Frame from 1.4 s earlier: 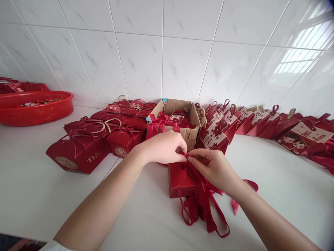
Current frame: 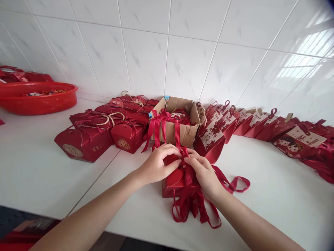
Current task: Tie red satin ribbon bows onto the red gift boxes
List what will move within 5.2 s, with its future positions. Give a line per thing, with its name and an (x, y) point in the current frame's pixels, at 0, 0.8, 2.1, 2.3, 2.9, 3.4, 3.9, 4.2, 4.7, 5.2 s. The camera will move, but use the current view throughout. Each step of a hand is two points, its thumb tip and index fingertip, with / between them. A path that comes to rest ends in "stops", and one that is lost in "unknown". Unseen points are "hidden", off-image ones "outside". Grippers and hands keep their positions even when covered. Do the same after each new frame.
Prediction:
red satin ribbon: (184, 159) (182, 159) (184, 166) (182, 169) (178, 171) (177, 176) (177, 175) (176, 174) (176, 173) (181, 168)
left hand: (181, 160)/(182, 160) (178, 162)/(178, 163) (178, 170)/(177, 172) (176, 168)/(176, 172) (173, 167)/(175, 167) (175, 174)/(172, 173) (177, 169)/(175, 170) (177, 159)/(171, 162) (170, 161)/(167, 158) (183, 162)/(181, 165)
right hand: (184, 157)/(182, 167) (181, 162)/(181, 175) (190, 161)/(185, 152) (188, 167)/(184, 161) (195, 168)/(179, 172) (198, 171)/(177, 178) (199, 173)/(177, 179) (197, 173)/(176, 178) (196, 172)/(177, 175) (191, 163)/(182, 158)

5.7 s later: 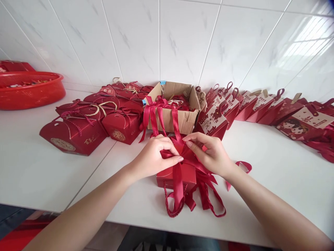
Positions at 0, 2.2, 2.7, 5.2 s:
red gift box with gold emblem: (177, 173) (260, 125) stops
red satin ribbon: (181, 158) (269, 118) stops
red gift box with red cord handle: (122, 127) (122, 127) (123, 126) (175, 161)
left hand: (182, 158)/(179, 161) (163, 130)/(162, 130) (136, 120)/(124, 115) (169, 154)/(173, 151)
right hand: (189, 143)/(183, 143) (262, 111)/(286, 103) (272, 99)/(275, 85) (329, 77)/(277, 102)

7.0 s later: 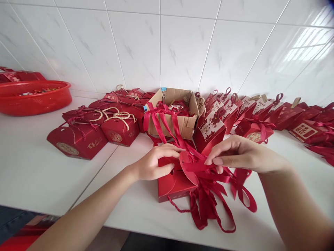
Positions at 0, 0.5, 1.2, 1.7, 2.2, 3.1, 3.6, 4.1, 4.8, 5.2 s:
red gift box with red cord handle: (176, 178) (177, 178) (176, 179) (175, 183) (174, 183) (180, 185) (180, 185) (180, 185) (182, 184) (182, 184)
red satin ribbon: (211, 167) (203, 168) (182, 160) (180, 160) (242, 158) (192, 181) (190, 184) (186, 180) (176, 169) (181, 168)
left hand: (172, 166)/(185, 162) (178, 163)/(180, 167) (177, 156)/(179, 160) (172, 147)/(172, 154) (165, 164)/(170, 170) (169, 158)/(172, 162) (165, 150)/(162, 155) (169, 155)/(160, 164) (117, 111)/(117, 129) (108, 86)/(103, 107)
right hand: (214, 163)/(206, 168) (204, 165)/(199, 170) (183, 160)/(174, 154) (182, 165)/(179, 167) (309, 102)/(279, 133) (181, 165)/(188, 178) (181, 167)/(184, 177) (179, 166)/(181, 176) (210, 182)/(222, 178) (230, 186)/(253, 186)

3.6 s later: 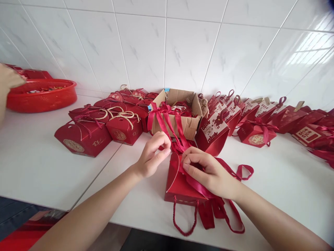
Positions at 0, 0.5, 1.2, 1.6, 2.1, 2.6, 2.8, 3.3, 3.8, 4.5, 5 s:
red satin ribbon: (194, 183) (190, 178) (180, 168) (187, 166) (196, 153) (190, 166) (191, 165) (206, 153) (205, 155) (189, 167) (194, 167)
left hand: (169, 148)/(167, 154) (173, 154)/(164, 163) (124, 110)/(124, 127) (118, 85)/(114, 105) (141, 38)/(137, 88) (184, 80)/(192, 65) (190, 84)/(199, 60) (230, 98)/(269, 99) (249, 105)/(247, 101) (212, 73)/(199, 77) (201, 54)/(193, 57)
right hand: (185, 166)/(188, 176) (183, 165)/(185, 174) (212, 181)/(225, 178) (234, 185)/(257, 186) (304, 153)/(280, 174) (237, 126)/(226, 107) (230, 116)/(226, 97) (213, 118)/(212, 109) (214, 118)/(219, 113) (237, 111)/(256, 86) (244, 106)/(254, 86)

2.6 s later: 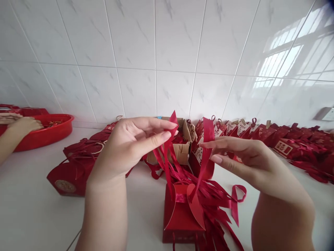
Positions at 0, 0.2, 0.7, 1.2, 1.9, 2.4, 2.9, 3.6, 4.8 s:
red gift box with red cord handle: (184, 215) (184, 215) (184, 215) (184, 215) (184, 215) (184, 215) (181, 201) (183, 208) (183, 205)
red satin ribbon: (181, 198) (181, 197) (189, 187) (190, 188) (179, 199) (182, 199) (182, 185) (182, 191) (183, 170)
left hand: (172, 135)/(175, 127) (176, 136)/(179, 123) (200, 146)/(218, 149) (211, 150)/(210, 147) (187, 133)/(180, 133) (179, 124)/(175, 126) (164, 117)/(162, 117) (172, 123)/(170, 123) (202, 156)/(192, 151)
right hand: (212, 160)/(202, 146) (206, 153)/(200, 141) (193, 157)/(191, 152) (195, 155)/(197, 152) (209, 149)/(212, 140) (213, 146)/(212, 139) (222, 134)/(227, 127) (218, 136)/(217, 130) (201, 147)/(198, 156)

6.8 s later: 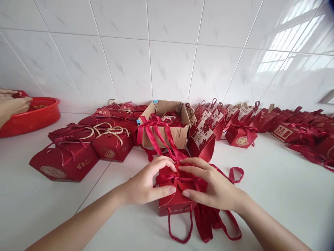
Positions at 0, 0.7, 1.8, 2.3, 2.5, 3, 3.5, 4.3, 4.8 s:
red gift box with red cord handle: (177, 190) (178, 190) (179, 190) (180, 192) (181, 192) (183, 195) (182, 197) (177, 202) (176, 202)
red satin ribbon: (176, 178) (177, 180) (180, 183) (183, 184) (187, 181) (182, 181) (187, 172) (180, 164) (179, 170)
left hand: (176, 190)/(177, 175) (168, 178)/(153, 179) (168, 184)/(149, 183) (169, 184)/(159, 181) (171, 186)/(160, 182) (171, 181)/(157, 189) (182, 165)/(187, 174) (176, 171)/(175, 174) (176, 177)/(172, 177)
right hand: (185, 197)/(176, 170) (188, 185)/(198, 185) (200, 179)/(206, 192) (203, 193)/(201, 197) (196, 175)/(194, 184) (189, 171)/(191, 171) (182, 174)/(181, 178) (180, 172)/(184, 168) (182, 175)/(187, 164)

